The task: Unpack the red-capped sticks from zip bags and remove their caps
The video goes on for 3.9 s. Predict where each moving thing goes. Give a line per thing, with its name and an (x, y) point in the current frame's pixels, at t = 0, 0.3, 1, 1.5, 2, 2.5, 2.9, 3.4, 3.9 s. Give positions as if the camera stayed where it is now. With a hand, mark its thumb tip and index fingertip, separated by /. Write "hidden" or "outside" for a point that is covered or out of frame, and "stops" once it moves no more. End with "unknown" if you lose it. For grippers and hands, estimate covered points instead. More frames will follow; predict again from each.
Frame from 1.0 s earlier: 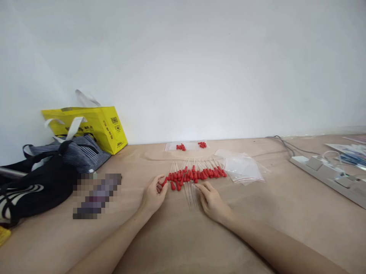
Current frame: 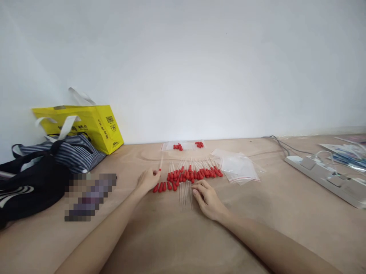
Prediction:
clear glass stick: (161, 162) (184, 183) (194, 197) (194, 200) (195, 190) (192, 195) hidden hidden hidden
red rubber cap: (160, 170) (171, 189) (184, 197) (183, 201) (160, 185) (158, 185) hidden hidden hidden
left hand: (160, 172)/(159, 178) (168, 191)/(169, 192) (183, 197)/(186, 196) (180, 199)/(183, 202) (162, 186)/(164, 180) (167, 184)/(162, 183) (171, 174)/(166, 178) (172, 172)/(169, 182) (175, 191)/(175, 196)
right hand: (195, 191)/(190, 190) (197, 193)/(192, 180) (191, 198)/(187, 195) (193, 199)/(192, 200) (202, 192)/(194, 185) (202, 194)/(192, 183) (197, 196)/(191, 193) (194, 197)/(191, 194) (197, 192)/(192, 180)

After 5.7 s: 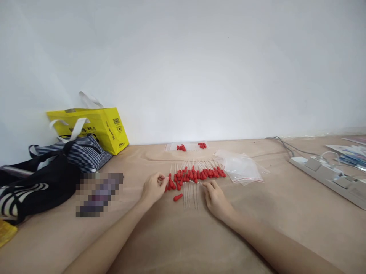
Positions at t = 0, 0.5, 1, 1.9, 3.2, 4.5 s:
clear glass stick: hidden (169, 169) (194, 193) (200, 201) (199, 194) hidden
red rubber cap: hidden hidden (183, 194) (190, 201) (169, 181) hidden
left hand: (168, 179)/(166, 182) (168, 173)/(165, 183) (180, 196)/(181, 198) (187, 200)/(189, 203) (176, 178)/(173, 181) (189, 200)/(192, 195)
right hand: (208, 191)/(201, 187) (201, 193)/(197, 193) (196, 196)/(192, 186) (197, 199)/(194, 201) (209, 189)/(203, 190) (196, 198)/(193, 196)

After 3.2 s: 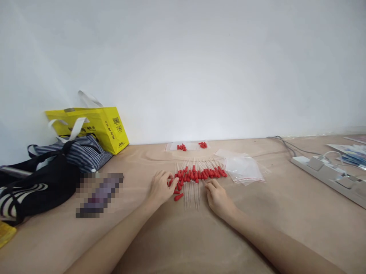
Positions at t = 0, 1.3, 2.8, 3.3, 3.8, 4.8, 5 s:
red rubber cap: hidden (191, 200) (166, 191) hidden hidden hidden hidden
clear glass stick: hidden hidden hidden hidden (173, 166) (201, 202) (201, 203)
red rubber cap: hidden hidden hidden hidden (171, 176) (190, 203) (190, 204)
left hand: (176, 178)/(173, 182) (190, 201)/(193, 196) (170, 192)/(169, 190) (179, 171)/(172, 181) (173, 171)/(170, 180) (190, 202)/(190, 204) (188, 203)/(189, 207)
right hand: (210, 189)/(204, 190) (197, 198)/(193, 197) (214, 190)/(206, 189) (206, 191)/(201, 192) (207, 188)/(203, 188) (200, 201)/(194, 201) (200, 202)/(194, 201)

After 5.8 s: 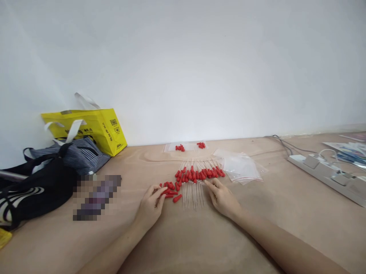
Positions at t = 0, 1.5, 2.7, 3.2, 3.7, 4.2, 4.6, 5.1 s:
clear glass stick: hidden hidden (203, 190) (203, 192) (201, 199) (201, 201) (208, 192) (206, 194)
red rubber cap: hidden hidden (191, 191) (191, 193) (190, 200) (189, 202) (171, 197) (159, 202)
left hand: (164, 195)/(168, 190) (172, 178)/(171, 179) (179, 212)/(178, 206) (169, 198)/(169, 194) (193, 200)/(191, 201) (191, 201)/(187, 206) (170, 200)/(175, 197) (162, 202)/(162, 203)
right hand: (211, 190)/(203, 183) (205, 189)/(203, 191) (203, 192)/(199, 192) (203, 192)/(199, 193) (200, 198)/(197, 200) (200, 199)/(199, 203) (213, 190)/(207, 188) (214, 189)/(209, 192)

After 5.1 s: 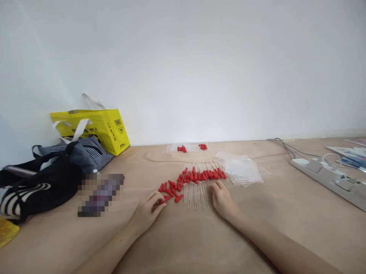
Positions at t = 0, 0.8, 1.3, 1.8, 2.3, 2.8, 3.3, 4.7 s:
clear glass stick: hidden hidden hidden hidden (203, 199) (205, 197) (205, 196) (200, 206)
red-capped glass stick: hidden hidden hidden (173, 168) (170, 165) (169, 159) (183, 171) hidden
left hand: (164, 201)/(164, 203) (168, 197)/(165, 193) (177, 179)/(175, 180) (170, 176)/(168, 180) (183, 200)/(185, 199) (169, 159)/(167, 157) (180, 178)/(179, 180) (188, 207)/(188, 211)
right hand: (215, 190)/(210, 193) (209, 190)/(207, 191) (210, 191)/(208, 189) (210, 190)/(208, 189) (202, 199)/(196, 197) (204, 198)/(199, 197) (204, 199)/(199, 197) (199, 205)/(197, 208)

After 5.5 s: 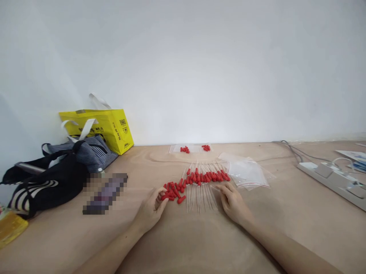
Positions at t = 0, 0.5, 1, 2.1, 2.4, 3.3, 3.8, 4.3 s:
clear glass stick: hidden hidden hidden (204, 206) (204, 209) (218, 197) hidden hidden
red rubber cap: hidden hidden hidden (192, 206) (193, 210) (167, 173) (169, 173) (164, 171)
left hand: (166, 198)/(168, 193) (162, 189)/(158, 194) (180, 181)/(175, 181) (193, 207)/(194, 207) (190, 209)/(193, 213) (170, 176)/(169, 173) (177, 172)/(174, 175) (192, 171)/(187, 176)
right hand: (222, 193)/(214, 190) (213, 194)/(211, 197) (214, 193)/(213, 195) (202, 207)/(198, 206) (204, 208)/(201, 211) (220, 193)/(213, 190) (208, 196)/(205, 196) (213, 190)/(212, 193)

